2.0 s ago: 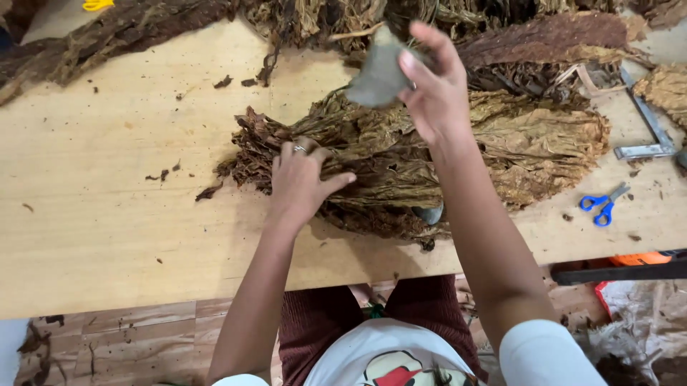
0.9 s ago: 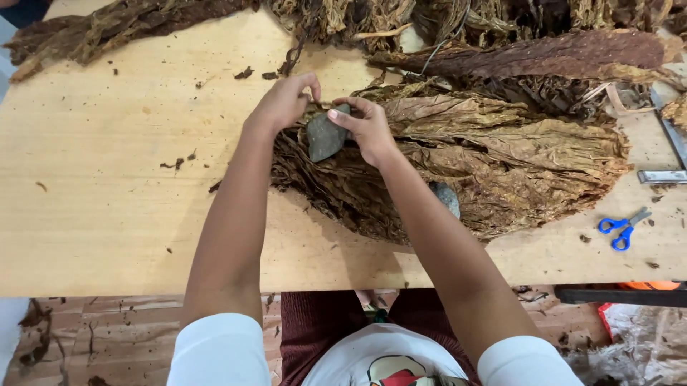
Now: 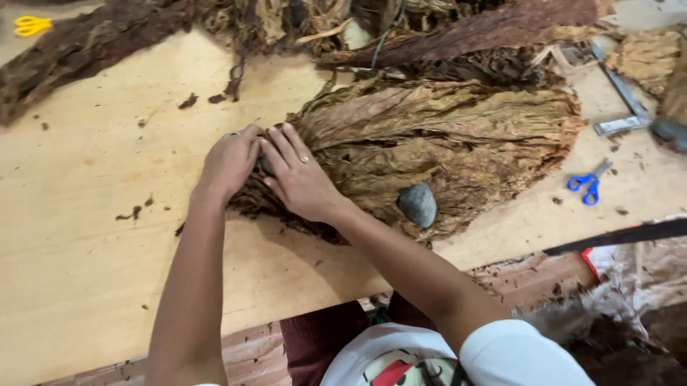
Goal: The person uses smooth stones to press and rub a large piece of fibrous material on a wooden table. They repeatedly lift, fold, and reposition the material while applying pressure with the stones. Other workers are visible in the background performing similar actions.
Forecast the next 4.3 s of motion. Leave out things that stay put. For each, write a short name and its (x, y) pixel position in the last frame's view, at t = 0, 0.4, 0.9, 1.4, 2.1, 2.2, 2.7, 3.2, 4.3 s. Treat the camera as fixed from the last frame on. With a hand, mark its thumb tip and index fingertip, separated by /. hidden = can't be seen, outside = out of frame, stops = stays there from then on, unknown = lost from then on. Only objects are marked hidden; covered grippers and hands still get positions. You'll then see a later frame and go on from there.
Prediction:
flat angular grey stone: (266, 161) (287, 153) stops
oval blue-grey stone: (418, 205) (418, 205) (418, 205) (418, 205) (418, 205) (418, 205) (418, 205) (422, 201) (434, 175)
large wrinkled tan tobacco leaf: (419, 131) (419, 131) (419, 131) (422, 133) (429, 144) (429, 144) (427, 145) (439, 141) (425, 150)
left hand: (262, 139)/(263, 135) (272, 132)/(269, 124) (408, 195)/(401, 147) (376, 182)/(378, 163) (366, 228)/(368, 218) (374, 222)/(384, 199) (409, 206)/(419, 199) (437, 169)/(432, 166) (412, 234)/(420, 229)
right hand: (263, 179)/(264, 141) (295, 136)/(295, 132) (424, 181)/(425, 136) (449, 158)/(438, 153) (463, 192)/(459, 190) (464, 194)/(460, 190) (460, 205)/(464, 210) (411, 216)/(432, 193) (429, 170)/(432, 157)

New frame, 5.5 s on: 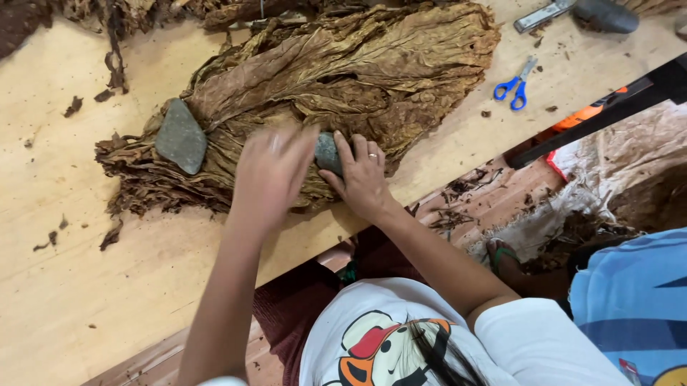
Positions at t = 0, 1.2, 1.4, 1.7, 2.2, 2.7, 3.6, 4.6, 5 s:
oval blue-grey stone: (328, 153) (331, 153) (331, 156) (338, 167) stops
large wrinkled tan tobacco leaf: (327, 91) (331, 89) (330, 90) (331, 93) (329, 89) (329, 89) (329, 89) (344, 96) (336, 97)
left hand: (315, 152)/(316, 138) (365, 68)/(365, 71) (363, 70)/(362, 69) (362, 72)/(365, 66) (349, 136)/(333, 103) (279, 128)/(284, 117) (278, 137)/(265, 107) (380, 56)/(383, 45) (411, 36)/(408, 27)
right hand: (320, 175)/(338, 135) (327, 174)/(343, 134) (328, 176)/(342, 136) (330, 177)/(344, 142) (343, 115)/(348, 78) (343, 117)/(343, 81) (348, 108)/(338, 80) (475, 74)/(480, 77) (472, 67)/(477, 67)

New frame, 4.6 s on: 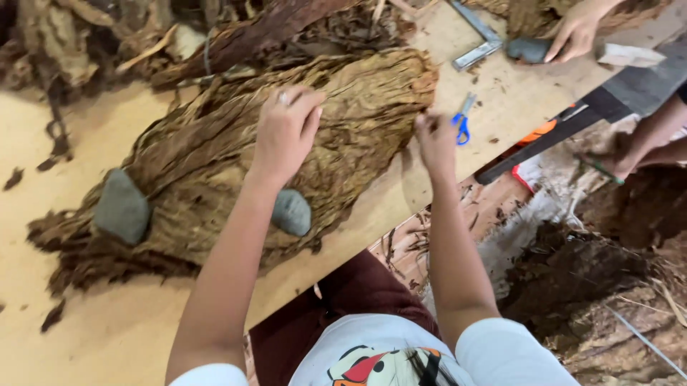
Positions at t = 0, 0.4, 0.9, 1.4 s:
large wrinkled tan tobacco leaf: (295, 145) (291, 144) (292, 144) (270, 144)
left hand: (321, 110)/(323, 100) (356, 83)/(353, 75) (359, 60)/(355, 46) (227, 164)/(234, 134)
right hand: (419, 115)/(425, 117) (417, 108)/(422, 107) (399, 135)/(426, 127) (260, 78)/(259, 67)

